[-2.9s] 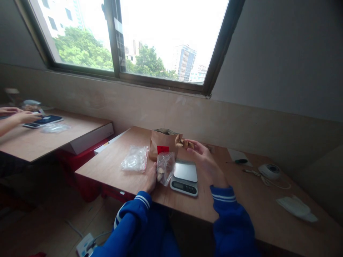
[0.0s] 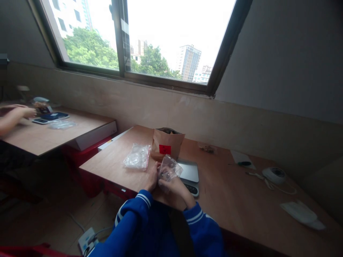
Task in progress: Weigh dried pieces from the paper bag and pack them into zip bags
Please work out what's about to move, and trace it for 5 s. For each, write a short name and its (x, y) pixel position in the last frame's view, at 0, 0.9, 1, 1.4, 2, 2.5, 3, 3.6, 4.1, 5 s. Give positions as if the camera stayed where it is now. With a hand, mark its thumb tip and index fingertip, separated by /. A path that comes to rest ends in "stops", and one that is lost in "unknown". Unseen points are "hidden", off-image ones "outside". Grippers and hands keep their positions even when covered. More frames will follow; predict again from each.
clear zip bag: (169, 171) (168, 170) (168, 170) (167, 170) (168, 168) (169, 171) (162, 171) (139, 155) (139, 159) (139, 156)
clear zip bag: (208, 148) (208, 148) (208, 148) (208, 148) (208, 148) (208, 148) (208, 148) (205, 147) (203, 155) (192, 188)
pale dried slices: (166, 176) (180, 139) (178, 130) hidden hidden hidden hidden hidden hidden hidden
right hand: (160, 182)/(158, 170) (182, 143)/(186, 136) (178, 134)/(182, 128) (164, 130)/(160, 129) (170, 132)/(168, 131) (171, 178)/(177, 177) (195, 179)/(194, 179) (205, 150)/(202, 148) unknown

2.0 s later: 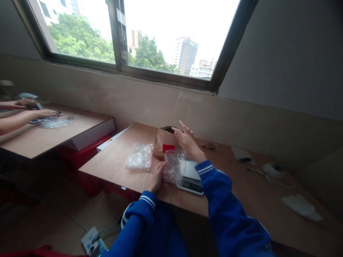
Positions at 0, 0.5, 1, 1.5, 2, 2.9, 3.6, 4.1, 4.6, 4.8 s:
clear zip bag: (174, 167) (175, 170) (169, 171) (143, 155) (142, 158) (142, 155) stops
clear zip bag: (208, 146) (208, 146) (208, 146) (208, 144) (207, 153) (203, 190) (182, 179) (177, 180) (184, 180) (181, 180)
left hand: (166, 162)/(167, 164) (167, 162)/(169, 165) (159, 164)/(160, 163) (139, 146)/(136, 149) (146, 157)/(146, 152) (187, 187)/(188, 185) (184, 190)/(182, 184) (177, 184)/(176, 190) (184, 187)/(182, 195) (183, 186)/(182, 194)
right hand: (176, 131)/(173, 129) (178, 178)/(183, 176) (203, 178)/(200, 178) (208, 147)/(205, 145) unknown

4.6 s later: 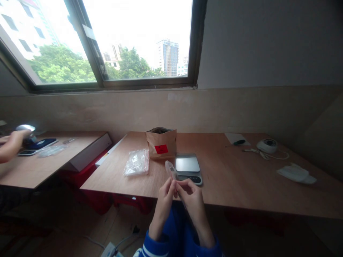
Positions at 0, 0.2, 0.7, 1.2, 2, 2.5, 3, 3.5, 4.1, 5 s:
clear zip bag: (171, 174) (169, 175) (170, 178) (187, 184) (165, 166) (166, 167) (165, 166) stops
small tan dried pieces: hidden hidden hidden hidden hidden (173, 160) (173, 159) (177, 146) hidden hidden
left hand: (176, 181)/(177, 190) (175, 180)/(177, 188) (179, 181)/(181, 191) (176, 180)/(178, 179) (157, 165)/(161, 159) (160, 165)/(165, 162) (160, 166)/(163, 165) (159, 165)/(162, 164) (159, 166)/(161, 164) (160, 171)/(161, 165)
right hand: (175, 183)/(175, 186) (172, 185)/(173, 189) (184, 178)/(183, 180) (202, 173)/(201, 176) (165, 164)/(163, 159) (165, 163)/(165, 162) (166, 162)/(168, 159) (175, 148)/(178, 143) (160, 134)/(158, 129) (163, 166)/(161, 165)

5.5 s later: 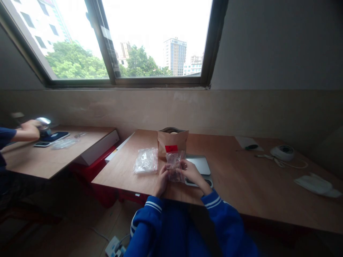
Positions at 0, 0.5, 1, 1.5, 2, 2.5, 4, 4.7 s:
tan dried slice: (181, 165) (188, 158) (173, 123) hidden hidden hidden hidden hidden
left hand: (171, 173)/(172, 166) (171, 173)/(171, 166) (170, 173)/(171, 166) (170, 174)/(171, 167) (171, 173)/(172, 167) (171, 174)/(171, 168) (171, 173)/(171, 167) (168, 162)/(171, 163)
right hand: (176, 169)/(176, 164) (188, 161)/(189, 157) (175, 126)/(176, 121) (165, 129)/(162, 133) (167, 128)/(171, 138) (187, 164)/(183, 163) (173, 130)/(171, 132) (184, 174)/(187, 167)

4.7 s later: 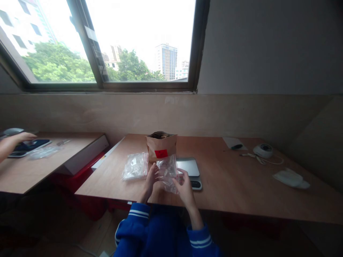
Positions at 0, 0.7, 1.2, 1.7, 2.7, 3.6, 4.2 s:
clear zip bag: (168, 173) (136, 161) (138, 165) (138, 165) (134, 164) stops
left hand: (158, 166)/(161, 166) (127, 147)/(128, 149) (139, 161)/(142, 159) (141, 164)/(139, 159) (160, 156)/(150, 146) (154, 159)/(150, 151) (148, 157)/(146, 154)
right hand: (173, 177)/(177, 170) (192, 178)/(188, 177) (225, 181)/(223, 180) (229, 185)/(228, 184) (201, 183)/(195, 182) (210, 179)/(203, 176) (213, 180)/(205, 177)

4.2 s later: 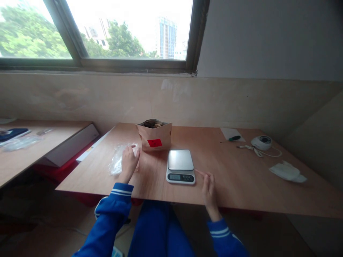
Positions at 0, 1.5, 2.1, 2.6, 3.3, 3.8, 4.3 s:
brown paper pouch with red label: (155, 136) (155, 136) (155, 136) (155, 136) (155, 136) (154, 140) (155, 143)
dark dried slice: hidden hidden (177, 144) (177, 156) stops
left hand: (138, 151)/(136, 147) (142, 155)/(144, 148) (142, 155)/(144, 148) (142, 155)/(144, 149) (145, 152)/(145, 151) stops
right hand: (207, 176)/(198, 172) (148, 127)/(150, 126) (178, 146)/(175, 144) (180, 161)/(176, 156) (153, 124)/(149, 126) (150, 135)/(152, 135) (150, 145)/(152, 141)

